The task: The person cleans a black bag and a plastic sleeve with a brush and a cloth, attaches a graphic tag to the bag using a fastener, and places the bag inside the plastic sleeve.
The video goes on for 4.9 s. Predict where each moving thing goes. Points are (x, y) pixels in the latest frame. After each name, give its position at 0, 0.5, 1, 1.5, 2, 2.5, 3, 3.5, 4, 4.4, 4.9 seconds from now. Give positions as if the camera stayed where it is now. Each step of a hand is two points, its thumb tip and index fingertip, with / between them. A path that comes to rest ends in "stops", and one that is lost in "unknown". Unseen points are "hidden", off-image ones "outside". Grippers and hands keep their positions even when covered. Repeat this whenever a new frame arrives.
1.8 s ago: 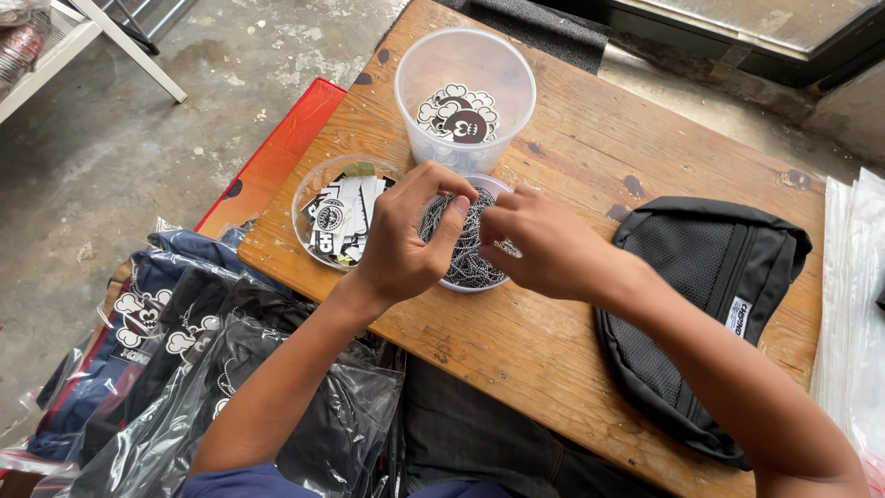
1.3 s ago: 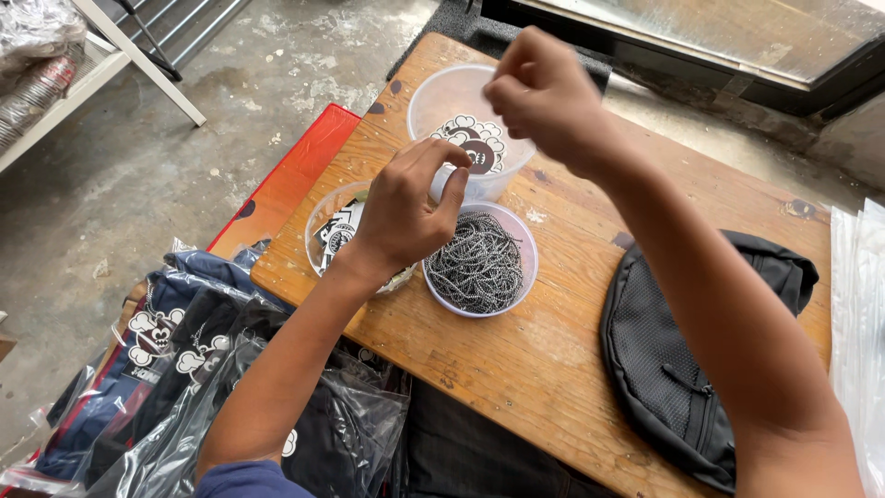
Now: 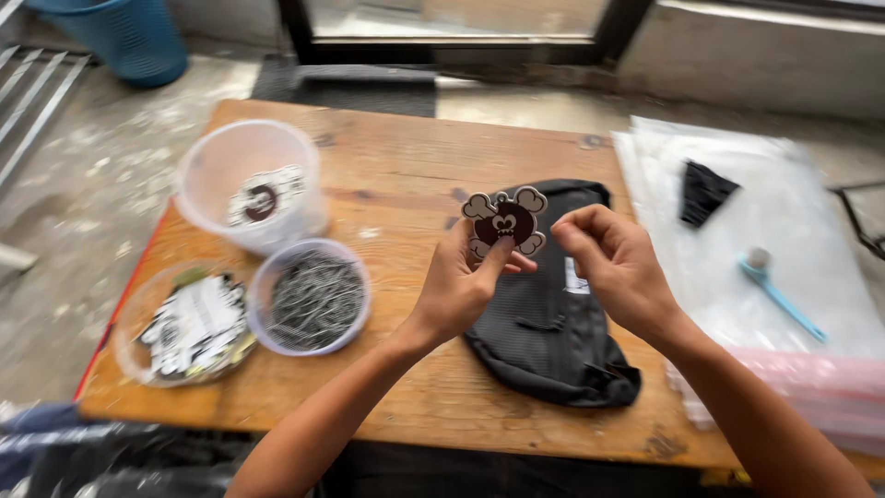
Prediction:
skull and crossbones graphic tag: (505, 225) (567, 311) (564, 320) (563, 320) (559, 326) (541, 331) (540, 327) (556, 319) (538, 312) stops
metal ball chain fastener: hidden (597, 275) (579, 307) (578, 308) (579, 313) (590, 338) (589, 340) (587, 345) (602, 329) (607, 327) (608, 338)
left hand: (510, 246)/(510, 243) (559, 320)/(567, 326) (562, 317)/(567, 326) (559, 315)/(564, 324) (553, 323)/(550, 336) (543, 341)/(534, 336) (529, 342)/(549, 302) (580, 336)/(606, 307) (595, 339)/(599, 339) (596, 333)/(600, 336) (606, 338)/(615, 342)
right hand: (564, 235)/(555, 235) (610, 284)/(604, 266) (583, 315)/(577, 310) (593, 315)/(580, 296) (591, 318)/(582, 311) (612, 333)/(608, 336) (613, 340)/(609, 337) (609, 333)/(601, 322) (607, 330)/(609, 325) (614, 354)/(621, 351) (622, 362)/(616, 359)

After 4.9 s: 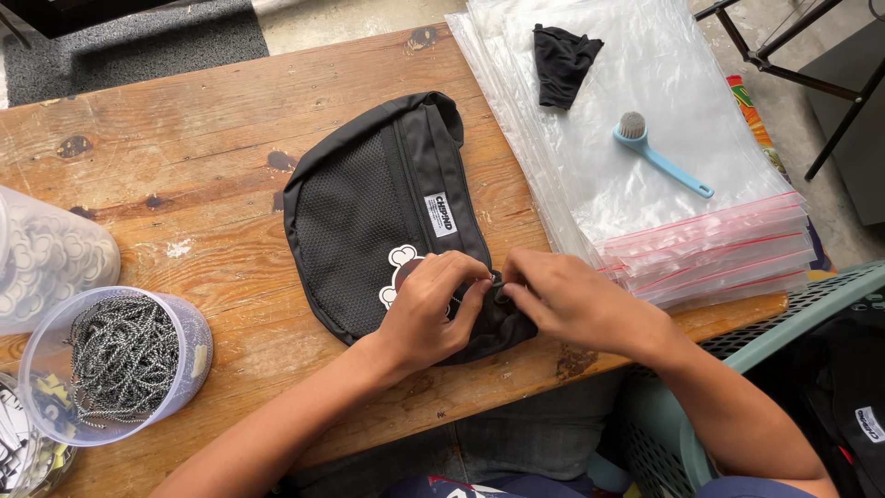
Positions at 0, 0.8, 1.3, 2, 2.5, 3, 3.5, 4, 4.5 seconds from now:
left hand: (486, 286)/(495, 289) (487, 292)/(499, 292) (485, 291)/(500, 295) (498, 292)/(504, 291) (500, 293)/(501, 286) (503, 298)/(502, 294) (502, 296)/(505, 291) (499, 284)/(504, 283) (486, 278)/(483, 256)
right hand: (516, 300)/(512, 297) (516, 278)/(515, 280) (513, 275)/(514, 279) (510, 277)/(510, 278) (508, 277)/(504, 279) (495, 290)/(500, 293) (509, 301)/(523, 305) (508, 306)/(526, 312) (511, 297)/(515, 303)

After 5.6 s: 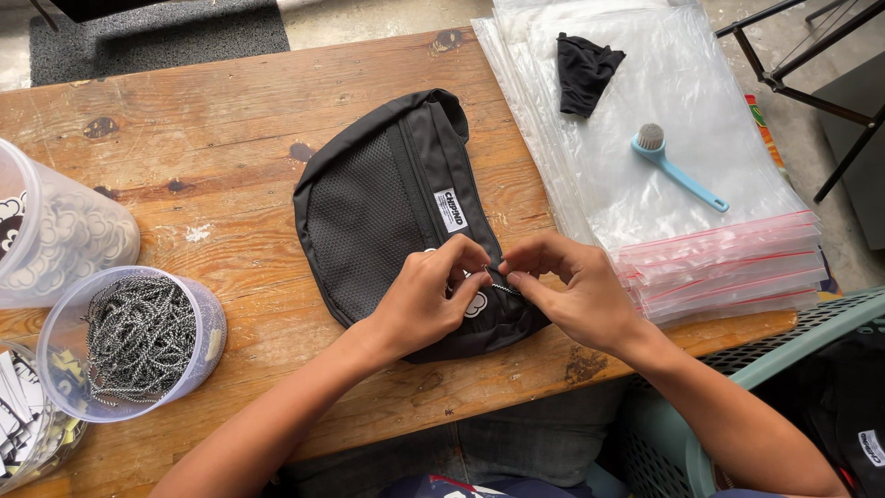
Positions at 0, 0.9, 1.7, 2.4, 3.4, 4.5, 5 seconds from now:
skull and crossbones graphic tag: (460, 288) (458, 281) (464, 286) (472, 285) stops
left hand: (486, 283)/(489, 274) (491, 289)/(485, 270) (485, 294)/(482, 267) (487, 288)/(487, 273) (488, 273)/(493, 278) (499, 280)/(504, 283) (495, 291)/(507, 287)
right hand: (507, 285)/(498, 263) (492, 291)/(496, 260) (496, 285)/(485, 270) (499, 282)/(500, 285) (508, 273)/(510, 275) (509, 288)/(510, 292) (507, 280)/(505, 293)

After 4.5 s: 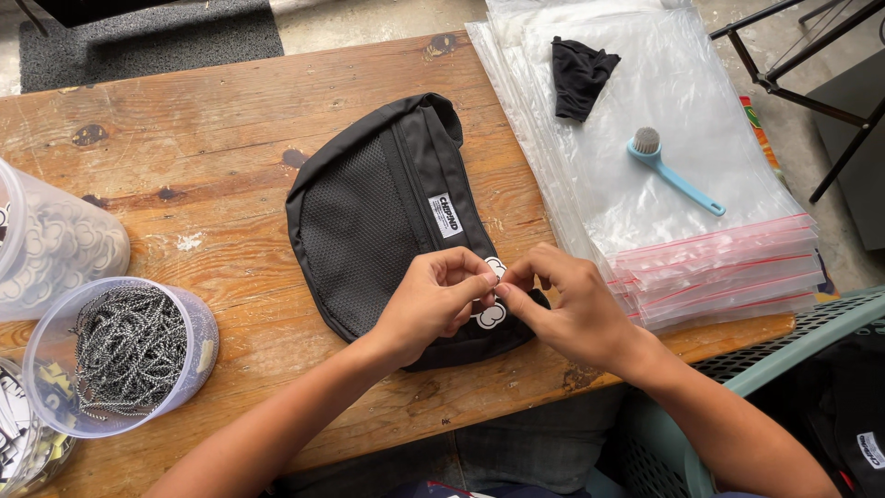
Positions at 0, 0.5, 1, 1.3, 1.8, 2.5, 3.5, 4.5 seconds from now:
right hand: (505, 296)/(506, 300) (503, 288)/(501, 300) (501, 296)/(495, 289) (500, 296)/(500, 302) (510, 296)/(499, 308) (503, 298)/(504, 302) (510, 286)/(512, 290) (510, 278)/(509, 282)

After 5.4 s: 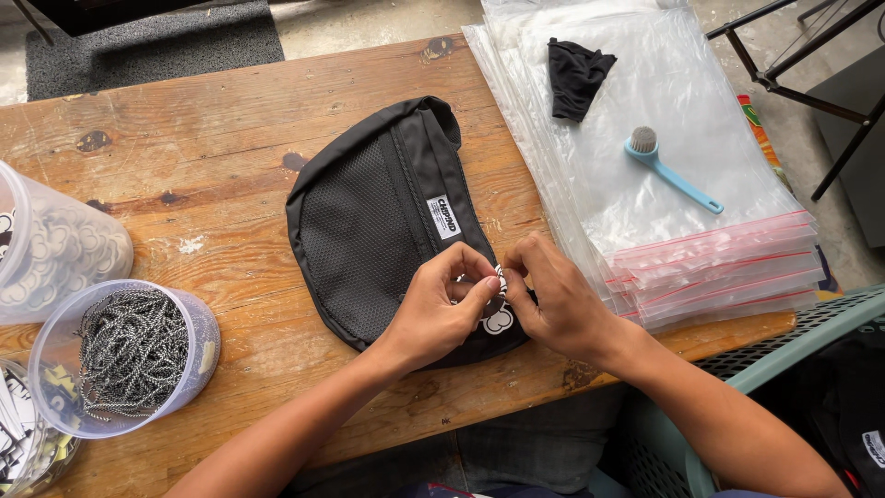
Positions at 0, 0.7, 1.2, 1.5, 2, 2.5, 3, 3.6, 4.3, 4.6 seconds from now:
black zippered bag: (394, 228) (394, 228) (388, 230) (384, 231) (388, 233) (401, 175) (488, 263) outside outside (730, 492)
skull and crossbones graphic tag: (484, 299) (477, 294) (433, 270) (442, 267) (426, 262) (350, 200) (426, 243) (805, 446) (731, 474) (713, 470)
metal ball chain fastener: (501, 279) (511, 298) (495, 295) (486, 293) (463, 293) (418, 279) (370, 265) (759, 433) (703, 464) (698, 462)
left hand: (494, 288)/(496, 285) (473, 275)/(475, 275) (462, 352)/(468, 329) (465, 381)/(462, 337) (459, 359)/(430, 362) (304, 227)/(248, 186) (351, 233)/(354, 206) (825, 417)/(833, 373) (831, 463)/(844, 453) (628, 284)/(657, 272)
right hand: (510, 277)/(509, 281) (497, 325)/(493, 276) (447, 287)/(433, 250) (435, 274)/(435, 238) (382, 149)/(377, 104) (481, 170)/(525, 188) (606, 288)/(635, 326) outside outside (760, 321)/(774, 301)

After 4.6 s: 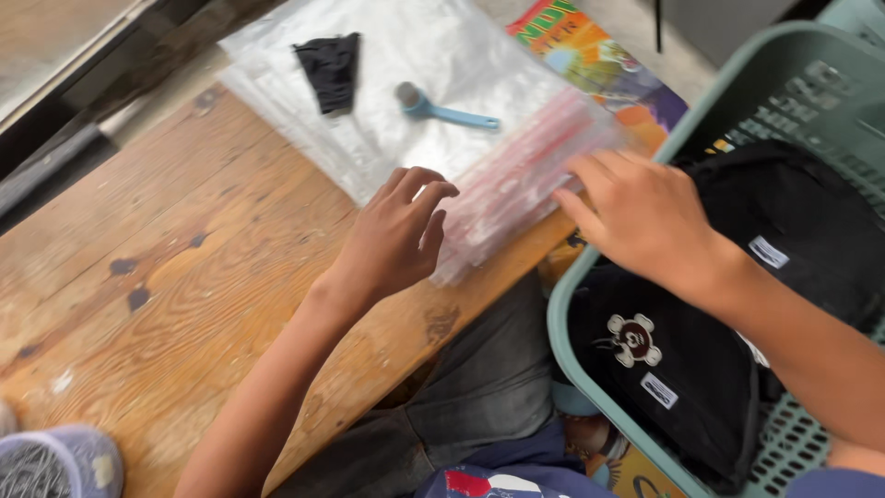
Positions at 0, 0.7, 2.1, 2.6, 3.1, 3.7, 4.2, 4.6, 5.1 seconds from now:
light blue brush: (445, 112) (418, 97) (407, 116) stops
small black cloth: (329, 71) (329, 71) (443, 103) (271, 289) (228, 311) (203, 358) (128, 195) (210, 359) (207, 128)
clear plastic zip sleeve: (422, 104) (422, 104) (323, 165) (160, 291) (176, 297) (77, 330) stops
left hand: (439, 227)/(453, 206) (384, 227)/(409, 202) (287, 308)/(299, 287) (247, 414)/(244, 395) (194, 335)/(195, 297) (225, 384)/(174, 313) (256, 391)/(186, 320) (254, 403)/(178, 320) (255, 404)/(197, 323)
right hand: (565, 205)/(573, 181) (448, 108)/(448, 88) (459, 114)/(465, 101) (308, 298)/(277, 271) (248, 323)/(227, 306) (232, 376)/(209, 365) (130, 199)/(142, 193) (246, 362)/(230, 362) (221, 137)/(210, 127)

